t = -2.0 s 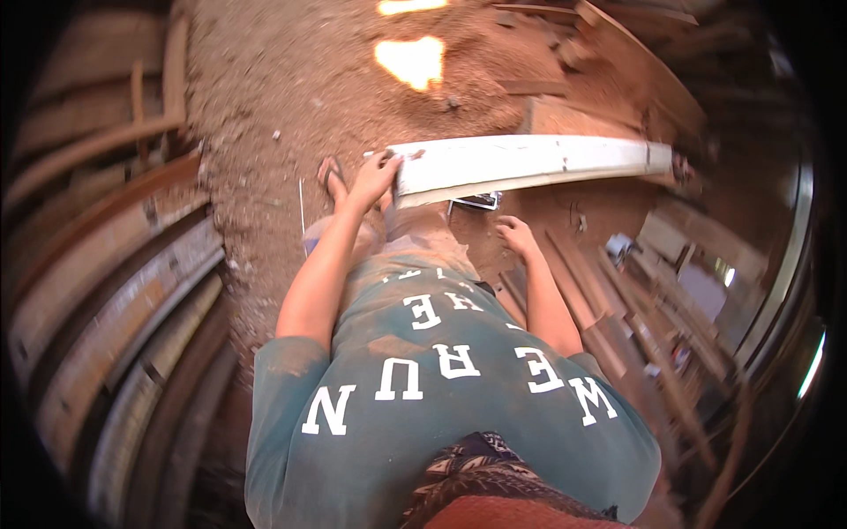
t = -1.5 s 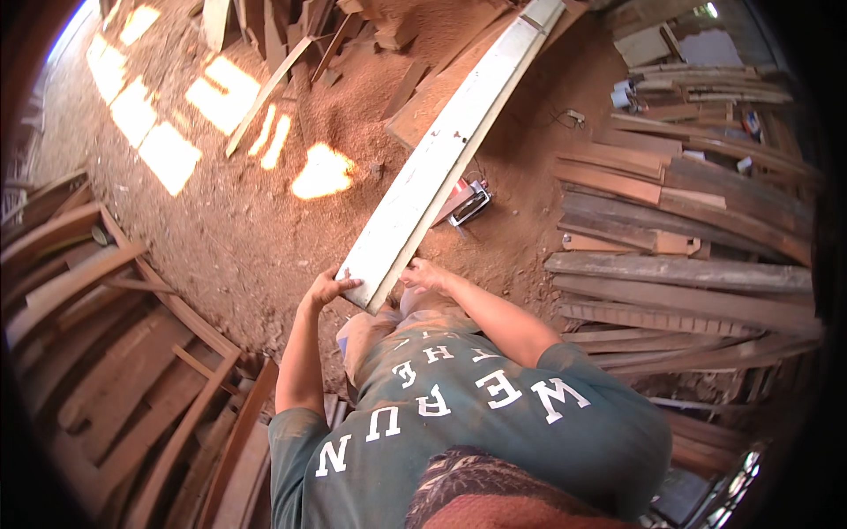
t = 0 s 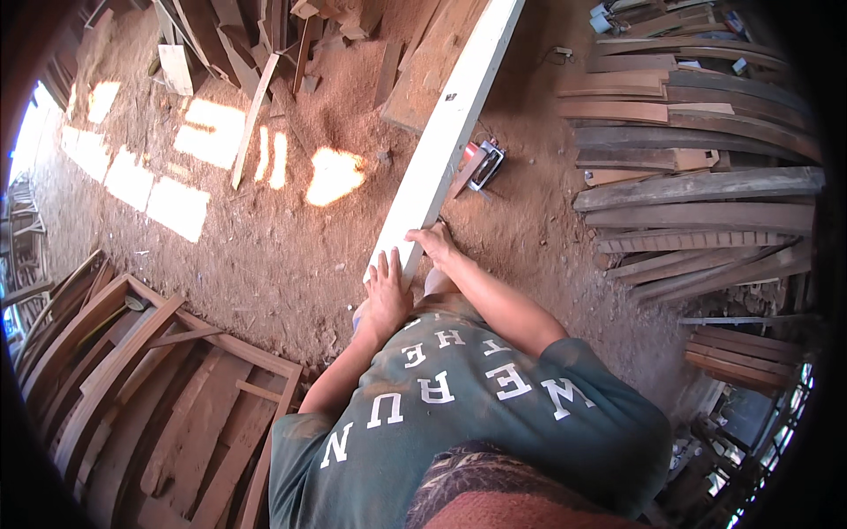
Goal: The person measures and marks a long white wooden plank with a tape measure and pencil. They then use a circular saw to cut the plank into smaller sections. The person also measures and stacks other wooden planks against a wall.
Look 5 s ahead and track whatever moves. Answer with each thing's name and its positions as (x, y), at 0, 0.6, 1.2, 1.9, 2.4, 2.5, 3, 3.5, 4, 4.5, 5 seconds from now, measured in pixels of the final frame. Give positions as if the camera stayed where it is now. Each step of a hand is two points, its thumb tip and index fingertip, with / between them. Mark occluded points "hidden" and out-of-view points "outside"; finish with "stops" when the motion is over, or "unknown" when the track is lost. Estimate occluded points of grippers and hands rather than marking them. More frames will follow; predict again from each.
long white wooden plank: (450, 126) (454, 123) (433, 114) (456, 109) (497, 66) (507, 47) (502, 12) (460, 25) (419, 134) (424, 99) (400, 74)
left hand: (407, 287)/(390, 250) (414, 297)/(401, 250) (386, 281)/(372, 242) (396, 290)/(404, 278) (420, 227)/(497, 188) (449, 208)/(536, 171) (363, 129)/(561, 126) (269, 150)/(454, 133) (360, 235)/(372, 246) (368, 237)/(362, 246) (381, 197)/(351, 199)
right hand: (406, 236)/(405, 230) (416, 240)/(417, 234) (382, 227)/(401, 217) (448, 239)/(432, 227) (624, 177)/(570, 139) (658, 179)/(615, 132) (651, 171)/(622, 116) (598, 166)/(548, 113) (418, 230)/(401, 235) (511, 272)/(512, 272) (543, 300)/(540, 301)

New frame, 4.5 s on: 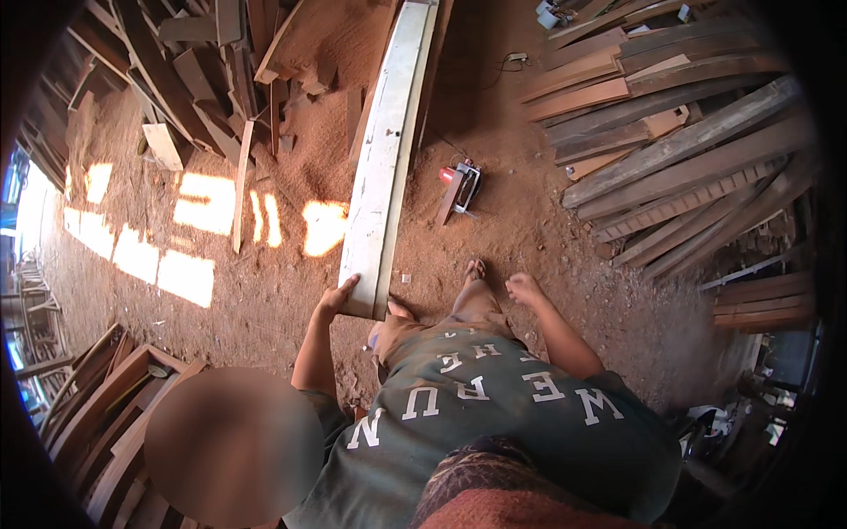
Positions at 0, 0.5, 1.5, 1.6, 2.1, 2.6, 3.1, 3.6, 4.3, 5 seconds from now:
long white wooden plank: (389, 139) (360, 121) (371, 93) (371, 93) (371, 93) (371, 93) (371, 93) (400, 90) (383, 90) (418, 103)
left hand: (358, 275)/(357, 286) (361, 235)/(335, 243) (490, 208)/(483, 215) (491, 188)/(487, 195) (473, 122)/(469, 127) (467, 104)/(464, 111) (454, 83)/(451, 93) (427, 57)/(427, 62) (407, 51)/(407, 58) (423, 104)/(425, 112)
right hand: (505, 282)/(507, 282) (546, 302)/(543, 304) (591, 174)/(589, 175) (590, 161)/(587, 162) (579, 125)/(578, 127) (541, 69)/(541, 70) (461, 12)/(455, 14) (416, 19)/(396, 20) (390, 15)/(374, 20) (410, 11)/(399, 10)

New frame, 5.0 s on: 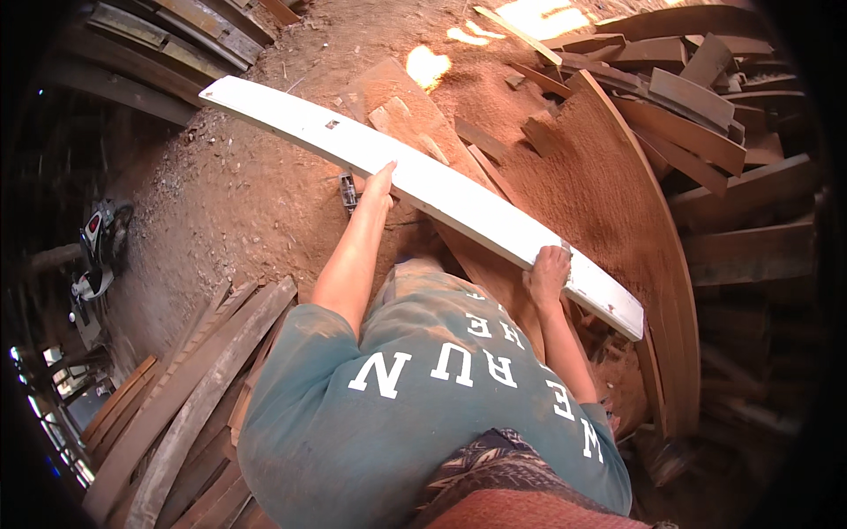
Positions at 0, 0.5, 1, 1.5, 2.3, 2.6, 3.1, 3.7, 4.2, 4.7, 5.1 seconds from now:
long white wooden plank: (430, 188) (430, 198) (422, 181) (445, 180) (448, 142) stops
red circular saw: (349, 192) (349, 192) (349, 192) (349, 192) (349, 192) (349, 192) (349, 192) (370, 208) (332, 226) (327, 330) (410, 374)
wooden saw guide fence with metal rod: (353, 179) (353, 179) (353, 179) (353, 179) (353, 179) (353, 179) (353, 179) (353, 179) (335, 229) (337, 299) (395, 315)
left hand: (394, 157)/(396, 163) (385, 177)/(395, 188) (373, 163)/(384, 170) (347, 155)/(362, 169) (386, 293)/(381, 296) (359, 312)/(347, 307) (335, 317)/(320, 308) (325, 326)/(314, 323) (318, 302)/(313, 297) (345, 316)/(341, 311) (400, 328)/(393, 331)
right hand: (533, 270)/(541, 255) (528, 277)/(541, 228) (530, 260)/(534, 213) (478, 262)/(492, 228) (505, 313)/(518, 292) (439, 305)/(435, 287) (362, 276)/(362, 266) (383, 235)/(378, 227) (334, 238)/(340, 231) (336, 350)/(341, 331) (397, 404)/(402, 385)

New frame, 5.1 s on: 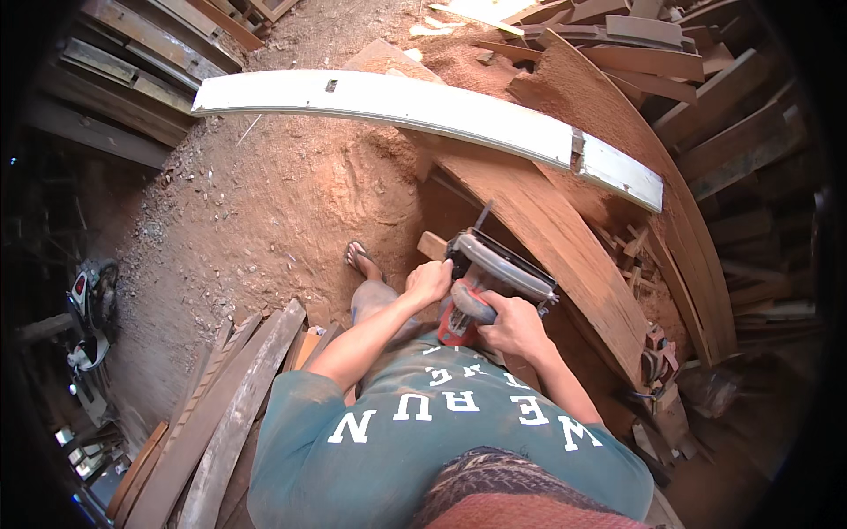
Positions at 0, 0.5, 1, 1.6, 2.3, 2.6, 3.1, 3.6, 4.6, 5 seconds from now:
long white wooden plank: (443, 111) (443, 111) (443, 111) (443, 111) (443, 111) (445, 116) (448, 137) (414, 141) (418, 134) (422, 129)
red circular saw: (487, 287) (559, 315) (594, 337) (619, 341) (616, 379) (604, 349) (604, 241) (592, 186) (560, 104) (538, 96)
wooden saw guide fence with metal rod: (443, 250) (506, 252) (516, 252) (495, 238) (610, 267) (612, 288) stops
left hand: (451, 263)/(441, 276) (521, 285)/(512, 275) (547, 259)/(526, 253) (557, 236)/(552, 244) (631, 253)/(617, 233) (475, 164)/(473, 122) (403, 139)/(436, 93) (352, 141)/(379, 93) (436, 90)/(420, 85) (437, 84)/(418, 81)
right hand: (483, 328)/(481, 306) (541, 347)/(546, 325) (562, 356)/(571, 341) (597, 355)/(603, 345) (581, 388)/(583, 386) (568, 360)/(574, 355) (574, 278)/(578, 274) (564, 229)/(572, 222) (553, 157)/(560, 146) (538, 142)/(543, 128)

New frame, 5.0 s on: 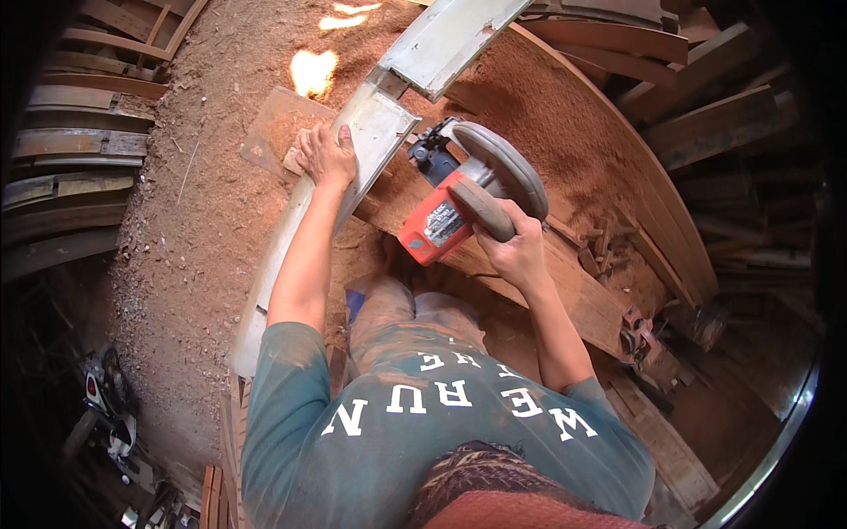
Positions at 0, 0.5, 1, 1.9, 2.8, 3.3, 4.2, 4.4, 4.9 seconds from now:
long white wooden plank: (351, 152) (345, 165) (344, 170) (339, 162) (335, 173) (339, 173) (335, 174) stops
red circular saw: (470, 192) (433, 152) (437, 140) (435, 132) (432, 133) (430, 132) (402, 117) (399, 115) (390, 111)
left hand: (347, 128)/(326, 125) (347, 127)/(327, 128) (348, 116)/(333, 120) (325, 148)/(314, 152) stops
right hand: (477, 226)/(482, 205) (444, 187)/(444, 170) (453, 170)/(451, 158) (448, 164)/(445, 149) (454, 162)/(451, 153) (451, 162)/(451, 154) (421, 144)/(420, 136) (418, 142)/(419, 133) (411, 138)/(404, 128)

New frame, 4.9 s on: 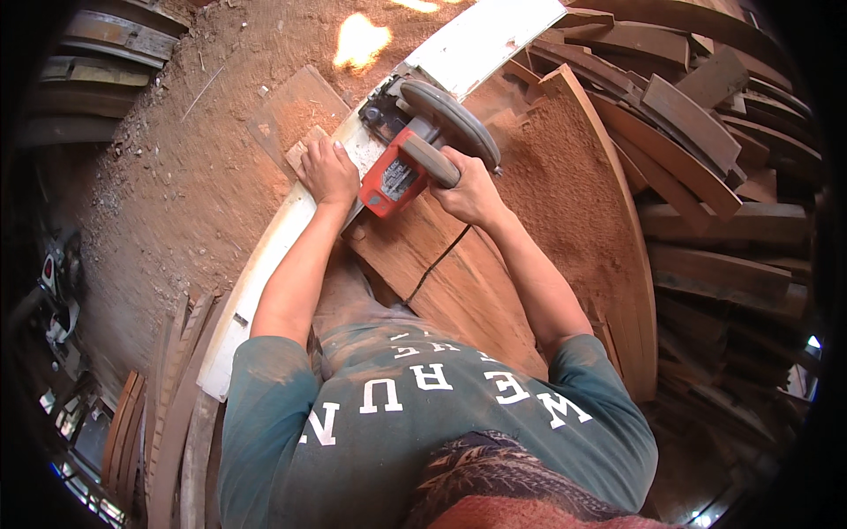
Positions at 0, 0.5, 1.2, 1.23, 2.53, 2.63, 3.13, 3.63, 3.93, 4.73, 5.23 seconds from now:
long white wooden plank: (341, 161) (346, 164) (340, 178) (340, 177) (338, 192) (339, 194) (394, 166) (380, 180) (397, 187) (387, 202) (342, 139)
red circular saw: (423, 145) (420, 139) (408, 129) (407, 129) (575, 194) (604, 241) (588, 332) (589, 340) (555, 403) (439, 429) (461, 382)
left hand: (339, 146)/(330, 144) (336, 153)/(329, 146) (330, 161)/(326, 164) (330, 161)/(326, 164) (388, 152)/(382, 145) (409, 155)/(403, 149) (474, 174)/(464, 169) (428, 205)/(421, 195) (446, 217)/(446, 203) (424, 223)/(434, 192) (344, 152)/(305, 134)
right hand: (433, 184)/(431, 170) (433, 179)/(435, 170) (419, 164)/(423, 152) (419, 164)/(422, 152) (572, 232)/(587, 216) (599, 272)/(615, 262) (580, 353)/(587, 353) (574, 359)/(581, 356) (539, 419)/(545, 419) (427, 433)/(432, 435) (455, 377)/(463, 374)

